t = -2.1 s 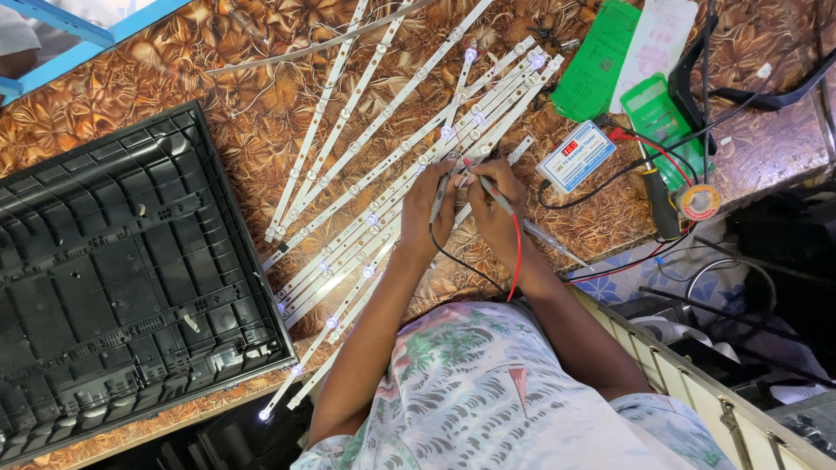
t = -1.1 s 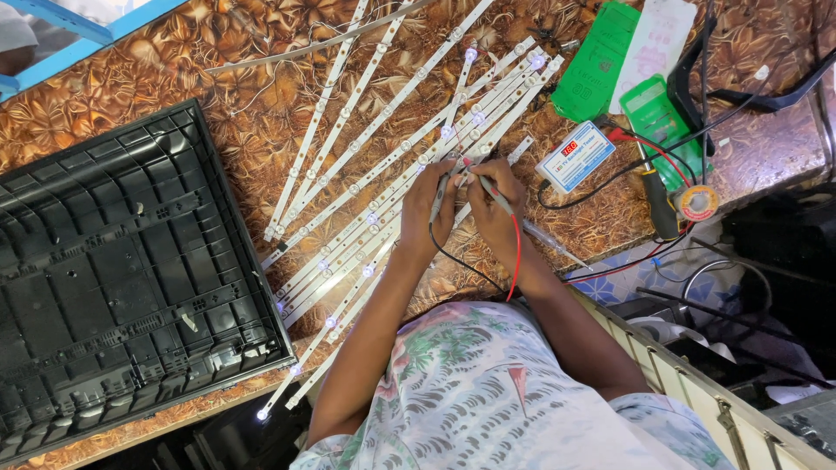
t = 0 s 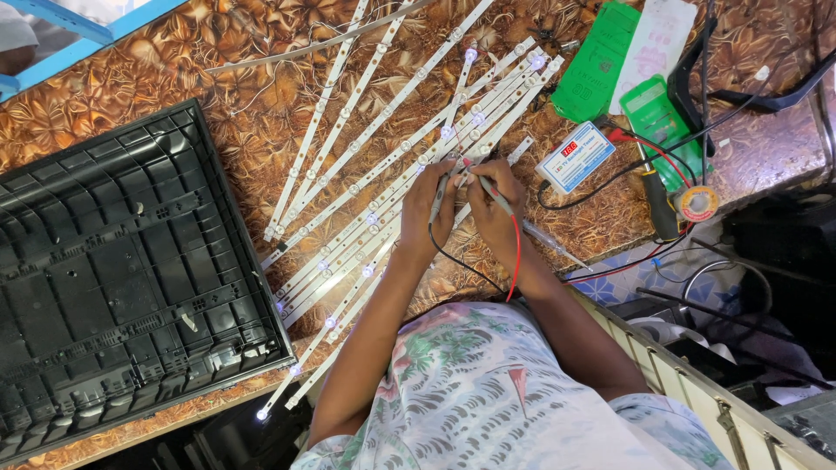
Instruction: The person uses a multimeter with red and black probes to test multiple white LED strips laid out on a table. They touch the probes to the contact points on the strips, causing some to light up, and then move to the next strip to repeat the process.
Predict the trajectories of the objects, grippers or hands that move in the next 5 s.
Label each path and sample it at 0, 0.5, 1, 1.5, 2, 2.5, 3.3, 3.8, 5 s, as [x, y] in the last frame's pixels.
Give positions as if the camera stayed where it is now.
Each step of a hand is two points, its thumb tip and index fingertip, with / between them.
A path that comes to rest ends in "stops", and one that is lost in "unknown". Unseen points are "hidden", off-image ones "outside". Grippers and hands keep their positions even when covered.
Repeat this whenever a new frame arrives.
grey test probe with red tip and lead: [494, 191] [493, 191] [500, 195] [486, 195] [429, 216] [444, 170] [428, 221] [417, 264] [388, 222]
grey test probe with black tip and lead: [439, 196] [439, 196] [380, 229] [352, 295] [335, 303] [329, 306] [315, 335] [312, 338] [308, 380]
long white LED strip: [441, 148] [441, 148] [441, 148] [441, 148] [432, 176] [447, 152] [433, 159] [429, 159] [404, 172]
left hand: [458, 178]/[457, 161] [457, 176]/[456, 161] [392, 208]/[391, 184] [359, 277]/[356, 257] [340, 288]/[333, 266] [335, 291]/[325, 269] [320, 318]/[309, 299] [317, 321]/[306, 302] [319, 360]/[293, 353]
right hand: [479, 172]/[476, 171] [479, 174]/[477, 173] [483, 175]/[482, 175] [469, 179]/[463, 175] [417, 212]/[402, 210] [437, 161]/[419, 162] [406, 221]/[397, 218] [402, 263]/[391, 264] [373, 219]/[367, 224]

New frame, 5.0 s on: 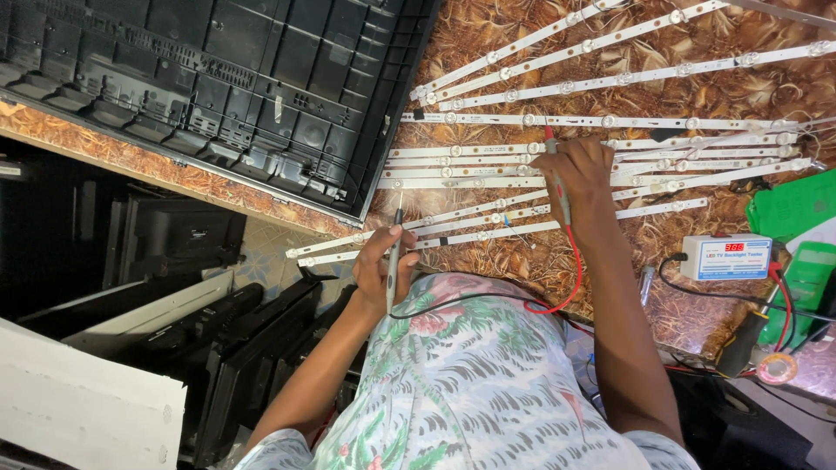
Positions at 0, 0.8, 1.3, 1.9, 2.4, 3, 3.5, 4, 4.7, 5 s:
grey test probe with red tip and lead: [559, 183] [498, 214] [520, 208] [552, 191] [507, 221] [456, 234] [448, 239] [419, 248] [397, 236] [397, 236]
grey test probe with black tip and lead: [393, 261] [372, 293] [379, 290] [346, 294] [330, 293] [314, 286] stops
long white LED strip: [627, 154] [573, 174] [561, 174] stops
left hand: [415, 252]/[399, 228] [394, 282]/[378, 267] [401, 278]/[386, 264] [358, 277]/[348, 266] [336, 279]/[345, 264] [316, 268]/[334, 253] stops
right hand: [547, 168]/[537, 168] [487, 209]/[472, 203] [510, 199]/[495, 193] [560, 189]/[527, 173] [489, 217]/[481, 187] [434, 226]/[436, 214] [418, 233]/[424, 226] [390, 241]/[394, 235] [370, 234]/[376, 226] [370, 235]/[376, 225]

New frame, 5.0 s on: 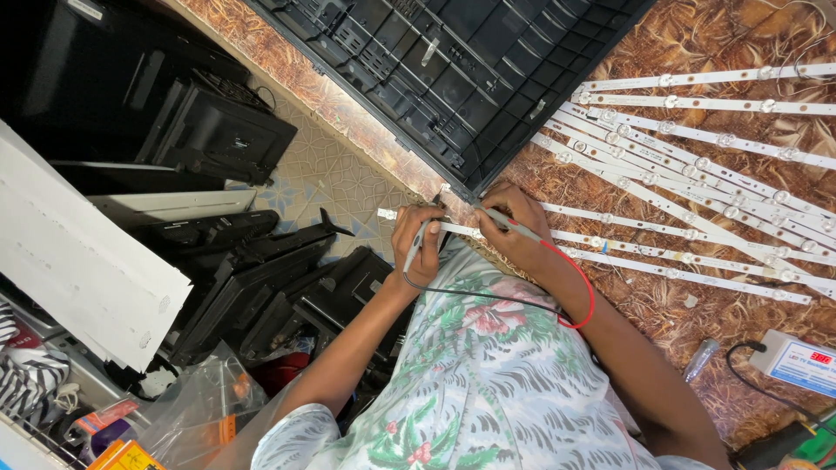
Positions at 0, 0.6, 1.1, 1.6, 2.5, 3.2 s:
grey test probe with red tip and lead: [507, 222] [503, 221] [502, 221] [503, 222] [554, 234] [544, 237]
right hand: [479, 211]/[489, 204] [475, 211]/[484, 206] [476, 212]/[485, 208] [475, 212]/[482, 208] [528, 215]/[536, 216] [513, 216]/[523, 216]

